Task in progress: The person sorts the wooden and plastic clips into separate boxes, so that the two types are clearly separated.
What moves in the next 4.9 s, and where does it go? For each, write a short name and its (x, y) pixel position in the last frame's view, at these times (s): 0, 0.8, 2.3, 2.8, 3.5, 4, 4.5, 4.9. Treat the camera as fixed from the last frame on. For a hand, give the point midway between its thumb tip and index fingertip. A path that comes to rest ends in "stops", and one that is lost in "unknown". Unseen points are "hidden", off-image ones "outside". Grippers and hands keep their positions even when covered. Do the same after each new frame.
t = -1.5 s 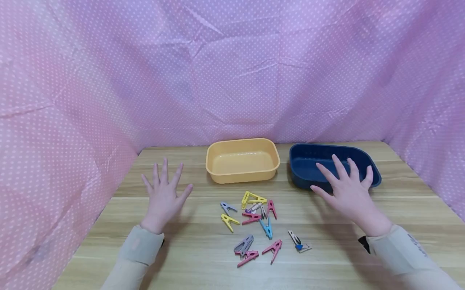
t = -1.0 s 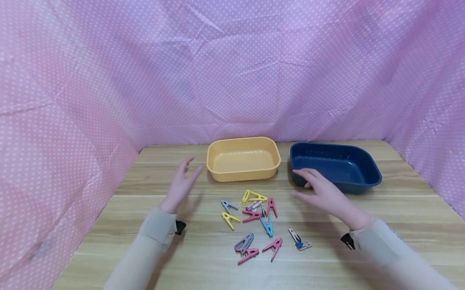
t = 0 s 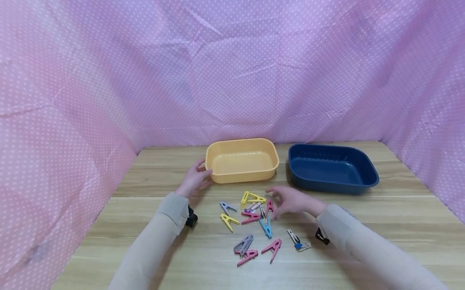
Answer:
red plastic clothespin: (270, 208) (270, 207) (270, 168) (260, 154) (256, 155) (254, 167) stops
right hand: (268, 205) (268, 211) (268, 169) (259, 155) (255, 157) (254, 158) (256, 154) (255, 160)

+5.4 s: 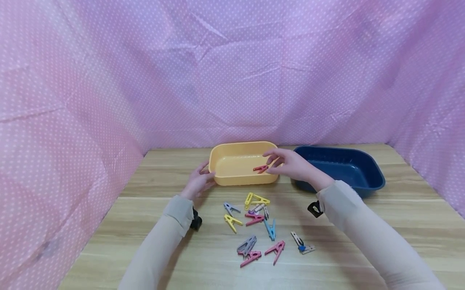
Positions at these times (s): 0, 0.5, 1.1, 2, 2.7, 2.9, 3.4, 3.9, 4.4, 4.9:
yellow plastic clothespin: (261, 200) (261, 200) (261, 200) (259, 200) (259, 199) (262, 199) (267, 199) (270, 200) (270, 196) (266, 188)
right hand: (264, 165) (262, 182) (262, 197) (257, 205) (260, 204) (262, 204) (267, 204) (271, 204) (271, 200) (268, 193)

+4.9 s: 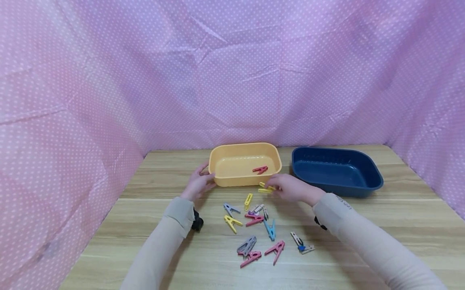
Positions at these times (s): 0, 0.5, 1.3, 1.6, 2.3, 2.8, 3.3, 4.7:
yellow plastic clothespin: (266, 188) (261, 176) (251, 160) (248, 158) (246, 164) (246, 172) stops
right hand: (268, 193) (261, 182) (250, 163) (248, 161) (246, 165) (247, 164) (249, 163) (271, 188)

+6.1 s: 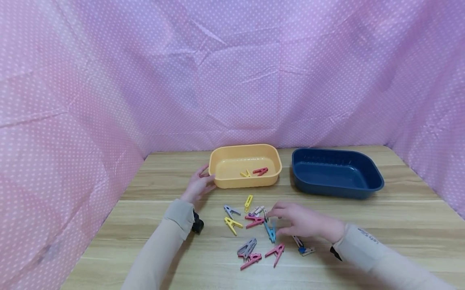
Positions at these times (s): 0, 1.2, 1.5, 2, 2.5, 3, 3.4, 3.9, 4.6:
light blue plastic clothespin: (271, 234) (271, 233) (271, 233) (271, 233) (273, 233) (273, 228) (272, 220) (271, 205) (271, 186)
right hand: (268, 228) (267, 239) (267, 240) (268, 241) (269, 241) (270, 236) (270, 227) (269, 211) (268, 192)

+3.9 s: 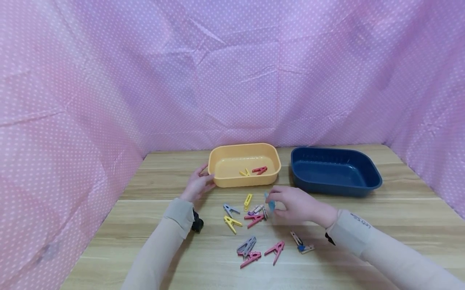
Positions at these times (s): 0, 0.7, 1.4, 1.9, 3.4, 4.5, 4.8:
light blue plastic clothespin: (270, 204) (270, 185) (268, 168) (264, 159) (253, 172) stops
right hand: (268, 210) (268, 191) (265, 174) (262, 166) (253, 162) (249, 171) (247, 174)

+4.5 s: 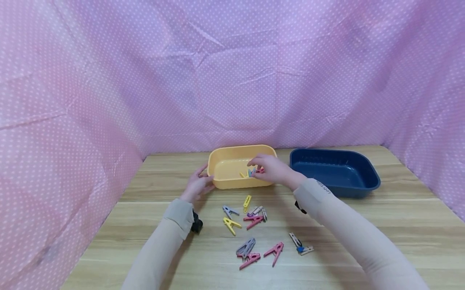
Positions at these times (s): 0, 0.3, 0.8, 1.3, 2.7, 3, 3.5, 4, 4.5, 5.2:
right hand: (248, 172) (246, 175) (242, 185) (237, 198) (240, 208) (242, 209) (241, 209) (240, 207) (240, 206) (245, 202)

